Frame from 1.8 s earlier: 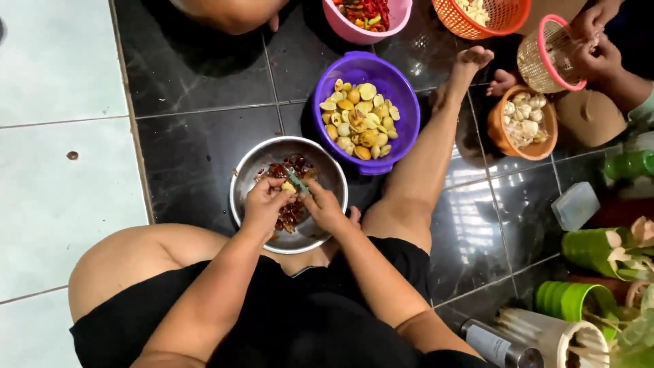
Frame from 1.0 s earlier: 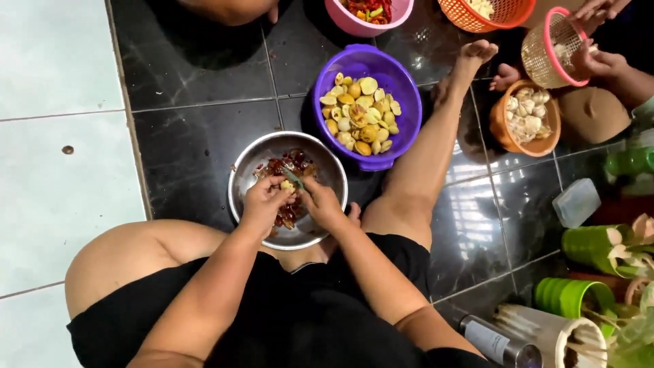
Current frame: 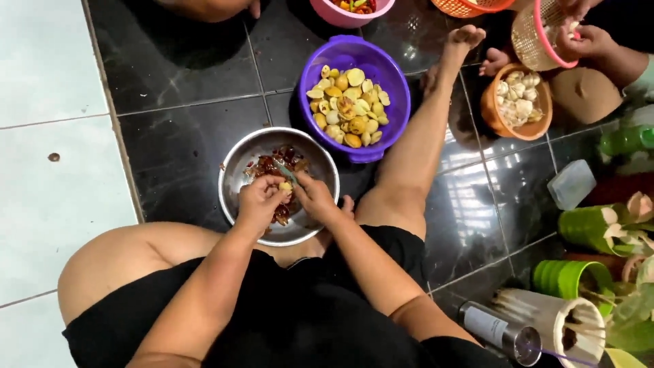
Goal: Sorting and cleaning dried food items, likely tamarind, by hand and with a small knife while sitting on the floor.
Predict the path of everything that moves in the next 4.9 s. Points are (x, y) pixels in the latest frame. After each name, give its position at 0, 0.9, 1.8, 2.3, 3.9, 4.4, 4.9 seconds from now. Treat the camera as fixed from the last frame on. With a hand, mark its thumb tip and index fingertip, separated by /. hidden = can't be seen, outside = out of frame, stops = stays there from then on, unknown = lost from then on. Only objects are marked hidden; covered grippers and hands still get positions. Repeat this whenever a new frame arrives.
small knife with teal handle: (286, 173) (291, 168) (295, 166) (282, 188) (274, 177) (284, 168) (287, 157)
pale yellow seed piece: (285, 187) (279, 179) (271, 178) hidden hidden hidden hidden
left hand: (285, 192)/(283, 182) (277, 185)/(275, 173) (270, 182)/(267, 173) (278, 187)/(266, 175) unknown
right hand: (296, 186)/(290, 171) (296, 184)/(291, 172) (297, 182)/(301, 167) (272, 206)/(292, 180) (452, 47)/(453, 33) (456, 42)/(477, 41) (475, 31)/(473, 30)

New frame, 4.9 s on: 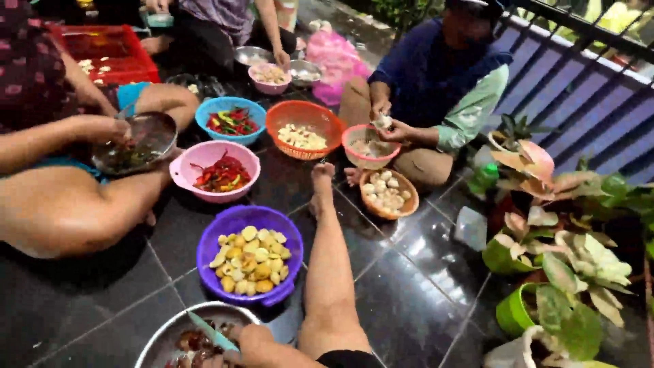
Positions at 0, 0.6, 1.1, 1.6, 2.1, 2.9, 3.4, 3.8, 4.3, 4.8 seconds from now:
small knife with teal handle: (215, 334) (213, 332) (205, 331) (202, 333) (201, 335) (221, 336) (213, 345) (206, 348) stops
pale yellow seed piece: hidden hidden hidden hidden hidden (184, 351) (193, 352) (197, 354) stops
left hand: (115, 143)/(156, 177) outside/(222, 352) (308, 211)/(325, 189) (217, 365)/(208, 354) outside/(219, 362) (184, 362)/(181, 353) (189, 356)/(189, 347) (195, 358)/(195, 350) stops
right hand: (323, 165)/(323, 164) (308, 172)/(328, 166) (219, 357)/(224, 348) (218, 358)/(222, 349) (217, 358)/(221, 350) (224, 352)/(223, 331) (218, 359)/(212, 331) (212, 361)/(205, 340) stops

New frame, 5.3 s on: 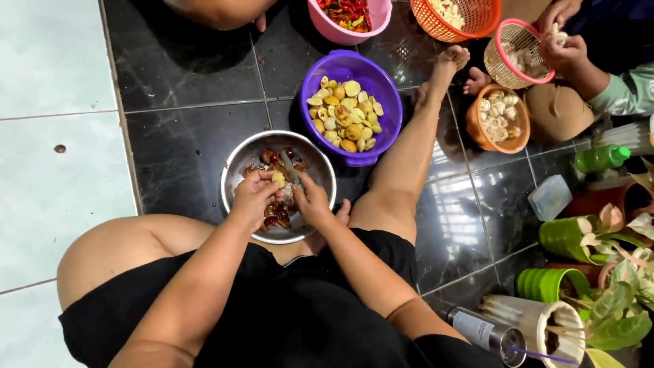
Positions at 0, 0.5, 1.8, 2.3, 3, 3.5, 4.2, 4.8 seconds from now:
left hand: (278, 183)/(274, 174) (278, 184)/(273, 174) (276, 182)/(278, 170) (273, 179)/(278, 176) (271, 178)/(278, 179) (275, 180)/(281, 182) (266, 173)/(273, 181) (277, 176)/(280, 194)

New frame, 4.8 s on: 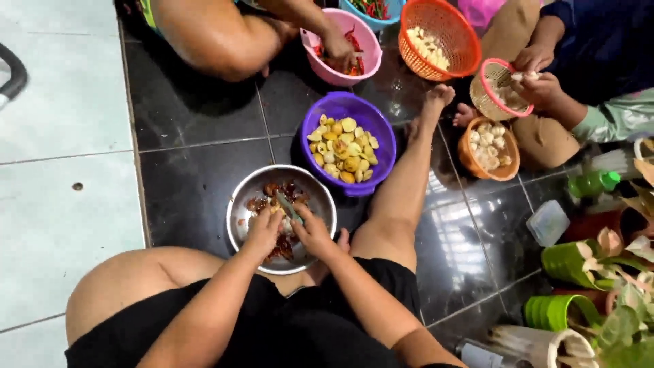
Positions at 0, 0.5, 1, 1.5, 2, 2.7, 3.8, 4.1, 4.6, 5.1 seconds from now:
left hand: (279, 207)/(282, 224) (280, 209)/(283, 219) (281, 211)/(286, 210) (283, 214)/(276, 206) (284, 215)/(278, 208) (288, 220)/(284, 212) (279, 214)/(285, 204) (278, 213)/(286, 203) (283, 218)/(280, 207) (283, 216)/(284, 220)

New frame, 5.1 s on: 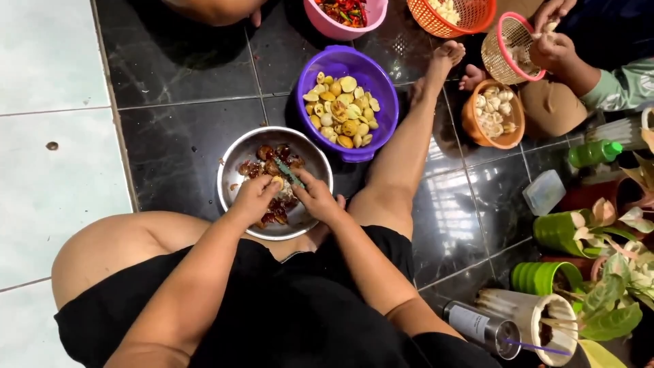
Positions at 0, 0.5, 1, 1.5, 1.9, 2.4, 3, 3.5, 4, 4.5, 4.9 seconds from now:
small knife with teal handle: (289, 174) (291, 180) (296, 179) (273, 183) (274, 178) (309, 186) (335, 157) (351, 109) stops
pale yellow seed piece: (277, 182) (281, 188) (262, 180) hidden hidden hidden hidden (266, 206) stops
pile of dark brown peels: (272, 182) (272, 182) (272, 182) (272, 182) (272, 182) (272, 182) (272, 182) (270, 181) (255, 201) (272, 209) (272, 209)
left hand: (277, 183)/(278, 186) (282, 190)/(279, 194) (263, 184)/(261, 179) (259, 187)/(255, 189) (266, 206)/(253, 182) (270, 188)/(266, 172) (278, 194)/(276, 187) (237, 180)/(225, 155) (233, 180)/(227, 165) (250, 190)/(237, 184) (257, 183)/(254, 179)
right hand: (295, 187)/(288, 172) (297, 192)/(286, 178) (301, 194)/(303, 180) (289, 195)/(287, 177) (299, 181)/(290, 174) (319, 194)/(320, 183) (336, 166)/(338, 156) (294, 172)/(302, 155) (261, 197)/(251, 186) (273, 171)/(276, 152) (273, 180)/(272, 176)

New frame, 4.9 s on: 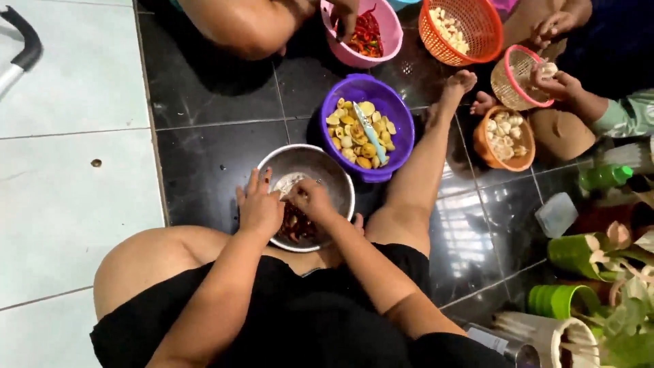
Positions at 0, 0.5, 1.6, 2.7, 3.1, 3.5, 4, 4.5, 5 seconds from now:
stainless steel bowl: (304, 197) (302, 197) (302, 197) (298, 202) (294, 197) (282, 176) (290, 175) (296, 174) (299, 178)
pile of dark brown peels: (296, 223) (296, 223) (296, 223) (296, 223) (296, 223) (278, 210) (278, 213) (277, 220) (298, 212)
left hand: (281, 201)/(278, 197) (299, 215)/(294, 213) (299, 206)/(300, 192) (260, 187)/(244, 170) (256, 188)/(244, 188) (241, 188)/(234, 185) (246, 190)/(242, 191) (253, 184)/(251, 193) (252, 184)/(251, 193)
right hand: (295, 198)/(293, 194) (297, 195)/(298, 190) (311, 213)/(309, 204) (307, 211)/(307, 204) (304, 208)/(303, 201) (317, 176)/(318, 170) (314, 163)/(315, 157) (287, 171)/(285, 164) (279, 217)/(256, 205)

